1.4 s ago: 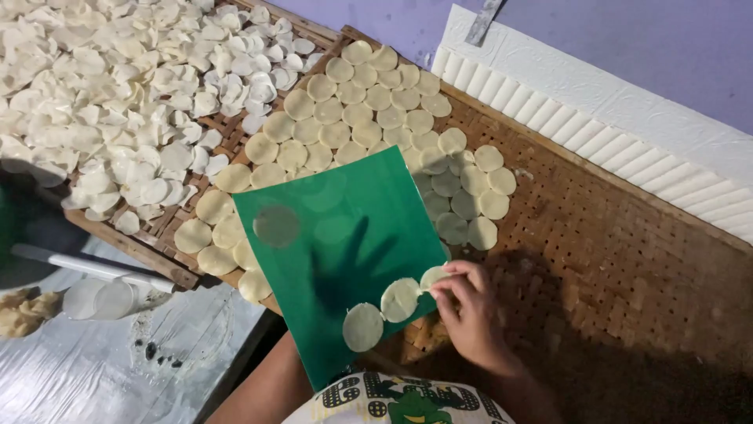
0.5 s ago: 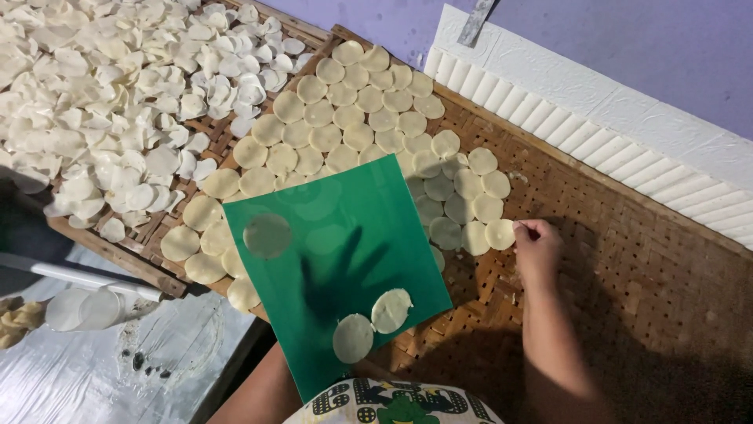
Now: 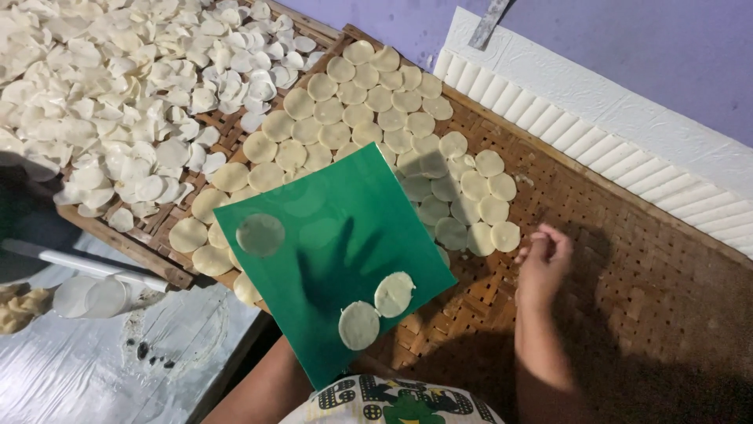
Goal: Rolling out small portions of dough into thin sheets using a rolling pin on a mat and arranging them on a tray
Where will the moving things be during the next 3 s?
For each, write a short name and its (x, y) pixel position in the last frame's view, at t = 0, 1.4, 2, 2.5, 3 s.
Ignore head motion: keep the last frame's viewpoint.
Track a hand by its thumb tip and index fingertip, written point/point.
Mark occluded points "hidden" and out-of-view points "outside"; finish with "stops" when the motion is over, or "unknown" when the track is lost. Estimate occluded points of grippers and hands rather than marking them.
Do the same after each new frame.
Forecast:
green plastic mat: (337, 259) (357, 245) (349, 242) (365, 246) (371, 243)
round dough disc: (394, 294) (522, 232) (516, 211) (523, 211) (523, 211)
round dough disc: (359, 325) (403, 308) (395, 301) (415, 304) (430, 280)
round dough disc: (260, 234) (287, 256) (282, 252) (301, 274) (317, 302)
left hand: (288, 243)/(353, 217) (309, 249)/(376, 227) (299, 244)/(363, 220) (318, 252)/(370, 229) (327, 254)/(384, 230)
right hand: (535, 235)/(537, 226) (534, 229)/(534, 226) (531, 206)/(531, 202) (455, 252)/(455, 249) (421, 297)/(433, 292)

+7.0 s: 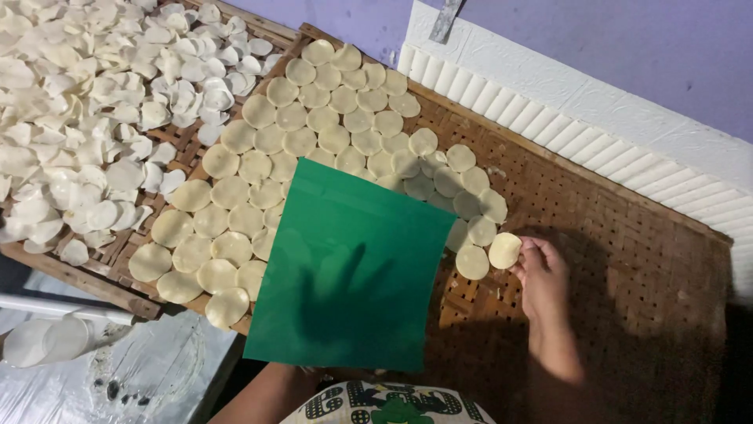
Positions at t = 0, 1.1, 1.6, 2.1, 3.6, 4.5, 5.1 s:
green plastic mat: hidden (362, 287) (300, 316) (176, 377) outside outside outside
round dough disc: (505, 250) (483, 252) hidden hidden hidden hidden hidden
right hand: (528, 242)/(522, 238) (435, 252)/(438, 252) (370, 269)/(378, 272) (241, 361)/(251, 342) outside outside outside

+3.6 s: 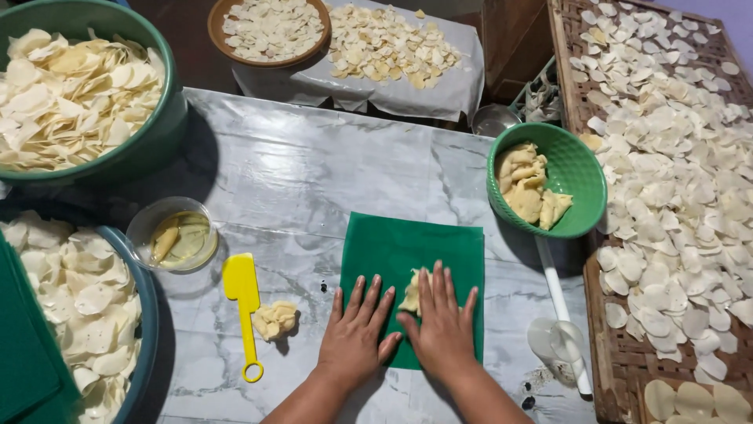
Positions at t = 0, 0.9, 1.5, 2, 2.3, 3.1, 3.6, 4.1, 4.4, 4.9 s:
green plastic mat: (412, 283) (413, 285) (408, 288) (399, 298) (396, 291) (406, 301) (417, 306) stops
piece of pale yellow dough: (414, 292) (406, 278) (405, 281) (409, 297) (410, 293) (412, 282) stops
white rolling pin: (562, 312) (562, 312) (562, 312) (562, 312) (563, 316) (513, 309) (432, 296) (420, 292) (420, 282) (421, 291)
left hand: (399, 334)/(392, 291) (398, 334)/(391, 294) (264, 347)/(263, 327) (436, 333)/(446, 278) (411, 281)/(417, 249) (428, 295)/(415, 237) (400, 261)/(399, 227) (387, 264)/(384, 228) (392, 253)/(389, 218) (397, 254)/(392, 221)
right hand: (396, 312)/(420, 269) (407, 296)/(417, 265) (407, 317)/(419, 275) (585, 364)/(597, 343) (577, 369)/(586, 336) (516, 354)/(524, 352) (449, 308)/(461, 301) (443, 289)/(460, 303) (449, 272)/(461, 250) (450, 282)/(461, 299)

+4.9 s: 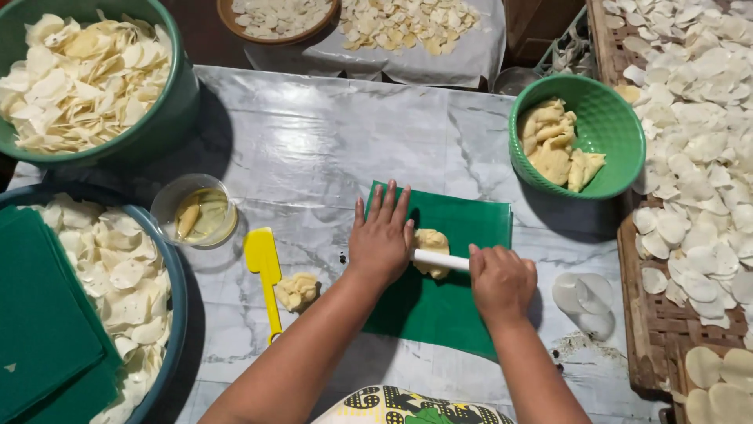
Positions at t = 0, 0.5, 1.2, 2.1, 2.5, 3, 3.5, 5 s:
green plastic mat: (435, 269) (440, 263) (441, 277) (441, 277) (441, 277) (437, 287) stops
piece of pale yellow dough: (431, 253) (433, 246) (436, 258) (436, 258) (436, 258) (430, 273) stops
white rolling pin: (440, 259) (437, 251) (437, 254) (443, 261) (438, 262) (439, 277) (433, 274) (432, 293)
left hand: (414, 223)/(408, 189) (418, 216)/(408, 185) (414, 213)/(403, 192) (424, 222)/(407, 189) (425, 220)/(405, 183) (428, 291)/(406, 235) (407, 243)/(396, 207) (407, 264)/(394, 228)
right hand: (470, 250)/(482, 267) (467, 234)/(484, 231) (473, 229)/(482, 248) (473, 252)/(480, 262) (468, 247)/(490, 215) (467, 285)/(464, 270) (457, 259)/(468, 230) (460, 282)/(479, 251)

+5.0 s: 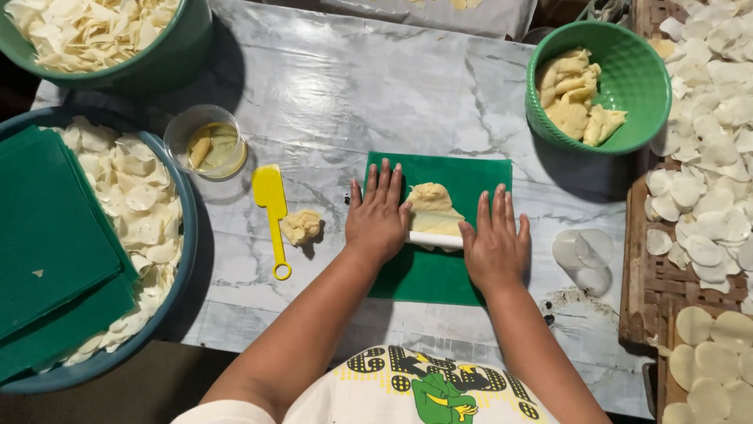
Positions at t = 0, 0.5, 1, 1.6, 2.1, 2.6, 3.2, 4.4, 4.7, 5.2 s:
white rolling pin: (433, 239) (443, 242) (438, 229) (435, 255) (436, 255) (432, 244) (430, 201) (432, 259) (431, 273) (432, 249)
left hand: (409, 207)/(399, 172) (413, 218)/(404, 178) (410, 208)/(401, 168) (402, 227)/(396, 187) (406, 233)/(399, 197) (414, 232)/(402, 199) (419, 143)/(400, 115) (402, 240)/(391, 204) (397, 274)/(394, 240) (390, 245)/(391, 230)
right hand: (461, 229)/(483, 200) (469, 260)/(471, 240) (468, 224)/(496, 197) (461, 248)/(489, 218) (457, 258)/(486, 224) (452, 265)/(468, 229) (449, 167)/(474, 131) (465, 245)/(471, 212) (461, 284)/(475, 250) (469, 272)/(475, 243)

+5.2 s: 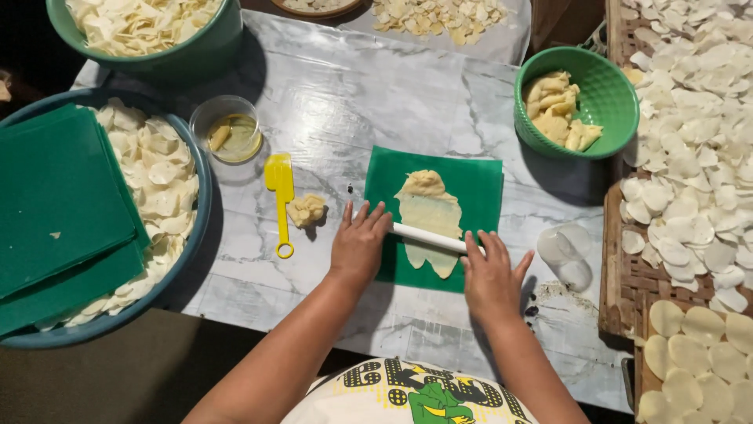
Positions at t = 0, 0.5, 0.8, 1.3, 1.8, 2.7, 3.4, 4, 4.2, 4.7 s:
white rolling pin: (428, 238) (437, 200) (438, 205) (433, 183) (428, 193) (428, 191) (438, 152) (439, 162) (437, 164) (433, 161)
left hand: (389, 232)/(391, 217) (422, 158)/(409, 136) (416, 168)/(401, 141) (412, 162)/(401, 133) (408, 168)/(397, 141) (405, 184)/(398, 152) (411, 141)/(405, 116) (417, 140)/(414, 119) (413, 151)/(410, 123) (420, 132)/(412, 107)
right hand: (461, 262)/(468, 235) (455, 176)/(479, 155) (455, 220)/(467, 212) (456, 193)/(467, 164) (451, 189)/(472, 164) (450, 209)/(468, 178) (463, 174)/(464, 144) (454, 181)/(463, 169) (452, 188)/(464, 156) (446, 156)/(472, 134)

